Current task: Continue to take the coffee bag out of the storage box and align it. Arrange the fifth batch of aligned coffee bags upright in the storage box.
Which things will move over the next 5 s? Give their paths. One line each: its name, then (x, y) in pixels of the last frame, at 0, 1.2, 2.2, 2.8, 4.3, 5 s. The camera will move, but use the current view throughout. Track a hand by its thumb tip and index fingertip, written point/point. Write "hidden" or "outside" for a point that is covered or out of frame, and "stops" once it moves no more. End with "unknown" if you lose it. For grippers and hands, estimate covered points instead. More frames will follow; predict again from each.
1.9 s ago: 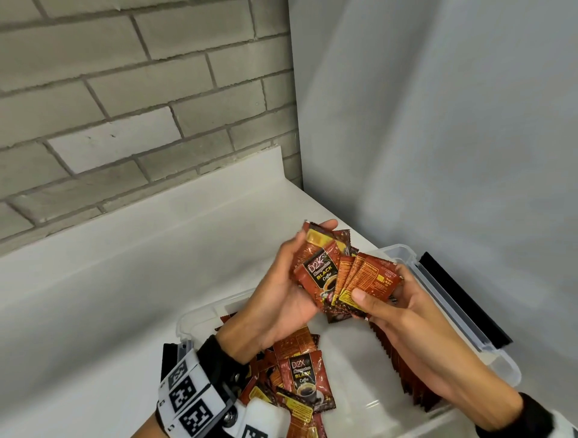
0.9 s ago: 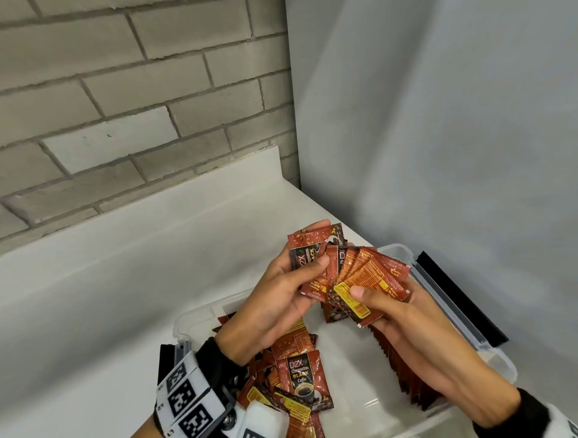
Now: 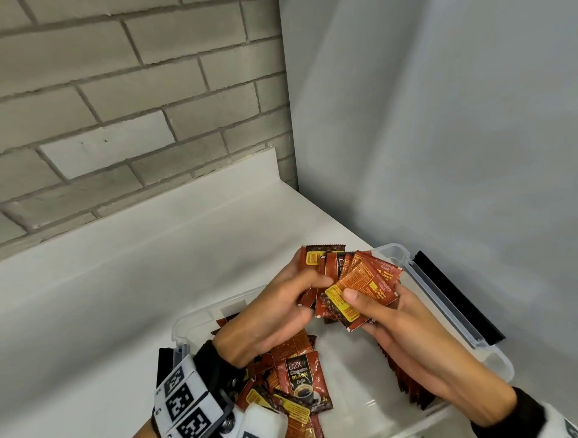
stack of red coffee sachets: (348, 284) (349, 308) (342, 318) (341, 306) (297, 268) (284, 261)
red black-coffee sachet: hidden hidden hidden hidden (342, 274) (336, 301)
left hand: (338, 283)/(340, 258) (371, 314)/(368, 292) (359, 283)/(378, 284) (352, 306)/(363, 297) (328, 267)/(318, 232) (298, 242)/(291, 228)
right hand: (345, 300)/(341, 271) (326, 354)/(329, 266) (323, 364)/(324, 276) (324, 359)/(328, 262) (357, 284)/(350, 279) (347, 289)/(339, 287)

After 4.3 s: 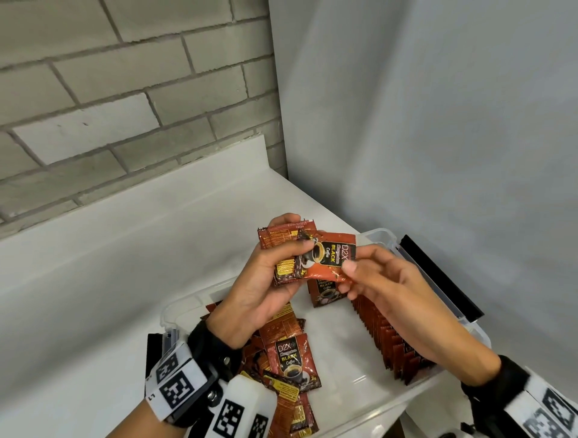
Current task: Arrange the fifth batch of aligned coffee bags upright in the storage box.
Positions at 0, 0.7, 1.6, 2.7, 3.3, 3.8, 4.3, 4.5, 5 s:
stack of red coffee sachets: (285, 251) (273, 245) (286, 249) (305, 265) (285, 253) (277, 250) (266, 243) (269, 243) (274, 245)
red black-coffee sachet: (330, 256) (325, 284) (325, 288) (325, 293) (325, 293) (325, 293) hidden hidden hidden
red black-coffee sachet: hidden (273, 246) (291, 248) (324, 222) (327, 249) (320, 242) (328, 287) (324, 294) (327, 294)
left hand: (317, 249)/(307, 216) (287, 226)/(279, 213) (301, 237)/(293, 212) (291, 211)/(331, 230) (314, 240)/(316, 219) (313, 235)/(305, 208) (283, 225)/(278, 219) (285, 229)/(283, 224) (289, 231)/(287, 230)
right hand: (345, 265)/(338, 262) (336, 273)/(327, 270) (328, 272)/(325, 272) (341, 237)/(341, 227) (352, 230)/(339, 229) (338, 266)/(339, 260) (341, 272)/(335, 266) (328, 282)/(323, 279) (335, 275)/(333, 277)

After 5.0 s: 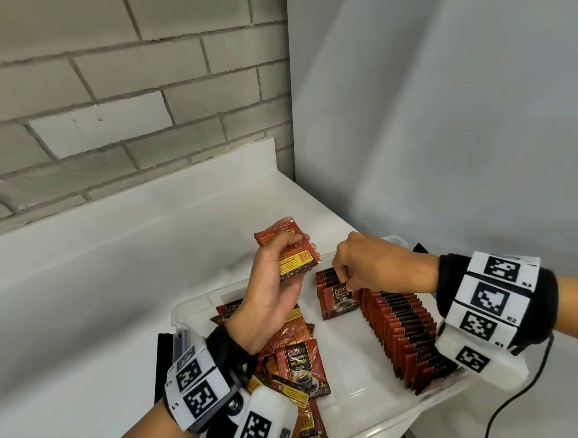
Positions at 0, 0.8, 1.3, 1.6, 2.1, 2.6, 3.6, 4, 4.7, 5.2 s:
stack of red coffee sachets: (288, 248) (301, 251) (301, 256) (303, 262) (305, 264) (288, 250) (287, 250) (292, 249) (295, 249) (308, 257)
red black-coffee sachet: (291, 252) (305, 252) (322, 255) (333, 242) (343, 266) (335, 254) (340, 302) (342, 303) stops
red black-coffee sachet: hidden hidden hidden (304, 264) (306, 266) (291, 251) (291, 252) (298, 251) (321, 250) (338, 265)
red black-coffee sachet: hidden hidden hidden hidden hidden hidden hidden hidden (287, 244) (302, 250)
left hand: (304, 235)/(302, 234) (316, 241)/(317, 230) (329, 249)/(318, 218) (312, 222)/(338, 223) (337, 251)/(339, 231) (322, 237)/(311, 208) (299, 237)/(298, 216) (306, 238)/(300, 208) (333, 249)/(325, 216) (352, 271)/(343, 232)
right hand: (347, 281)/(345, 283) (343, 292)/(343, 283) (340, 238)/(332, 251) (346, 258)/(342, 245) (351, 251)/(340, 248) (341, 268)/(335, 264) (343, 291)/(336, 291) (344, 297)/(339, 291) (343, 259)/(342, 238) (347, 245)/(340, 234)

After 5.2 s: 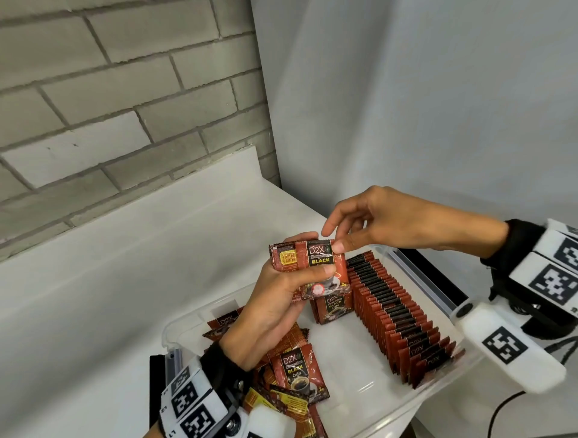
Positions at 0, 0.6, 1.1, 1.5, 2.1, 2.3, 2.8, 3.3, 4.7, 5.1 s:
stack of red coffee sachets: (293, 264) (280, 260) (283, 261) (284, 273) (302, 300) (301, 302) (293, 273) (304, 274) (277, 259) (278, 260)
red black-coffee sachet: (322, 268) (332, 303) (335, 308) (332, 307) (331, 300) (330, 301) (330, 308) (330, 308) hidden hidden
red black-coffee sachet: (286, 257) (284, 262) (286, 263) (286, 275) (302, 304) (301, 306) (298, 276) (312, 278) (334, 297) (330, 305)
left hand: (336, 273)/(325, 235) (302, 247)/(300, 224) (298, 250)/(301, 237) (303, 264)/(312, 253) (321, 301)/(319, 299) (319, 301)/(318, 299) (312, 266)/(322, 255) (329, 271)/(330, 260) (290, 240)/(296, 230) (288, 246)/(297, 235)
right hand: (329, 248)/(322, 237) (338, 288)/(337, 287) (337, 297)/(339, 290) (345, 341)/(352, 337) (341, 327)/(332, 309) (346, 329)/(336, 311) (330, 305)/(332, 304) (333, 298)/(329, 288) (340, 284)/(336, 280) (333, 286)/(335, 284)

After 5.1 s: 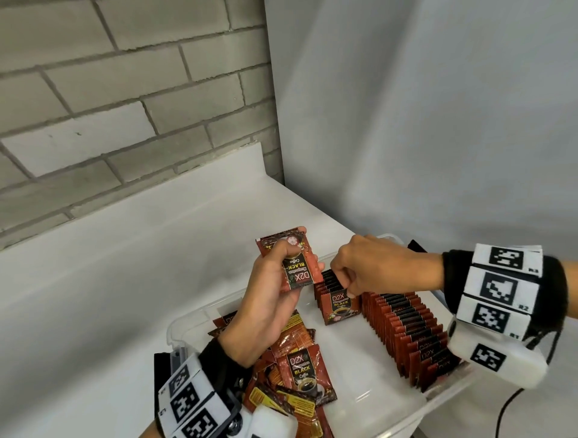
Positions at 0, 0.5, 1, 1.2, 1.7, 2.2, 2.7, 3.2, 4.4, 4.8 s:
stack of red coffee sachets: (288, 258) (289, 257) (283, 249) (281, 247) (293, 251) (293, 251) (290, 257) (294, 259) hidden hidden
red black-coffee sachet: (294, 262) (301, 263) (306, 260) (311, 257) (328, 262) (332, 266) (346, 308) (346, 312) (352, 316) (352, 316)
red black-coffee sachet: hidden hidden (277, 242) (277, 243) (293, 251) (293, 251) (290, 257) (294, 259) (318, 242) (333, 254)
left hand: (299, 244)/(308, 233) (310, 247)/(310, 228) (316, 249)/(310, 225) (319, 251)/(315, 229) (333, 269)/(334, 249) (331, 259)/(330, 246) (314, 252)/(311, 240) (317, 263)/(317, 248) (326, 261)/(321, 241) (312, 243)/(321, 239)
right hand: (342, 287)/(344, 285) (345, 296)/(346, 286) (322, 284)/(321, 270) (331, 269)/(328, 257) (326, 236)/(322, 228) (343, 261)/(343, 258) (351, 304)/(348, 297) (346, 305)/(346, 292) (345, 233)/(343, 231) (367, 279)/(356, 267)

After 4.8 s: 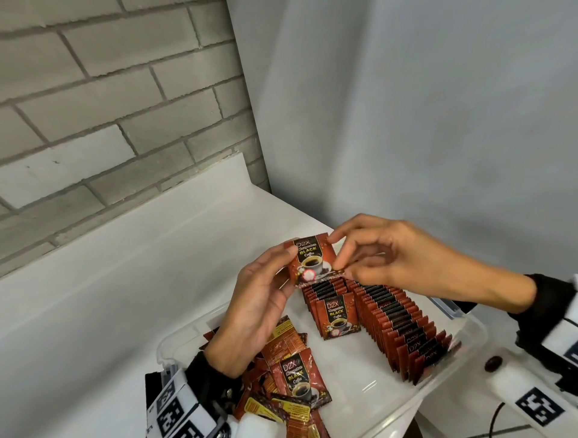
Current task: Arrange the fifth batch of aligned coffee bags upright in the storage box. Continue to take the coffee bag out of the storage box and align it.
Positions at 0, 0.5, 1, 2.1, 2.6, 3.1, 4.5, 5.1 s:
red black-coffee sachet: (312, 258) (331, 278) (336, 321) (331, 315) (330, 313) (336, 308) stops
loose pile of red coffee sachets: (282, 381) (282, 381) (282, 381) (282, 381) (282, 381) (282, 381) (267, 396) (270, 398)
left hand: (292, 249)/(301, 244) (312, 269)/(313, 266) (331, 321)/(324, 313) (309, 333)/(336, 301) (318, 334)/(343, 313) (246, 328)/(260, 313) (242, 392)/(264, 349) (238, 401)/(247, 368)
right hand: (347, 279)/(334, 268) (346, 269)/(346, 261) (334, 340)/(333, 328) (328, 331)/(329, 319) (331, 319)/(330, 309) (303, 368)/(295, 328) (260, 346)/(277, 361) (251, 336)/(262, 336)

